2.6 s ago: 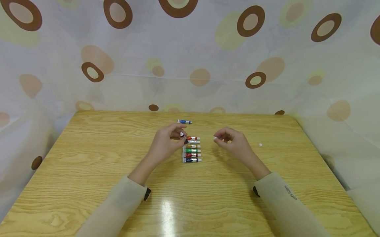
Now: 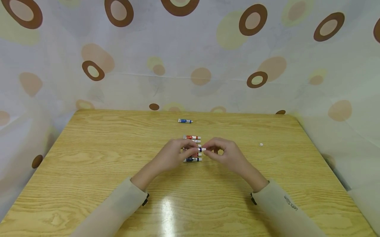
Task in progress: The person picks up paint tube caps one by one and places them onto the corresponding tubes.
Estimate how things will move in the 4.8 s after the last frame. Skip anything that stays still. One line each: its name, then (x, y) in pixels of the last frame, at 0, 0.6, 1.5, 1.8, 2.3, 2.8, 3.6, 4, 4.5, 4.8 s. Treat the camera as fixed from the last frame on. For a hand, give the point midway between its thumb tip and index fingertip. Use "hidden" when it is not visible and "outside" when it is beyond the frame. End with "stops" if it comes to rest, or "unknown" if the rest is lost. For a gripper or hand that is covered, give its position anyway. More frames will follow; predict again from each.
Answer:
purple paint tube: (198, 150) (198, 153) (198, 154) (198, 156) (198, 157) (198, 158) (198, 158) (199, 159) (193, 160) (193, 158)
white tube cap: (204, 149) (204, 152) (204, 153) (203, 155) stops
left hand: (203, 149) (203, 152) (202, 154) (202, 155) (201, 156) stops
right hand: (207, 150) (207, 152) (207, 153) (207, 154) (207, 157) stops

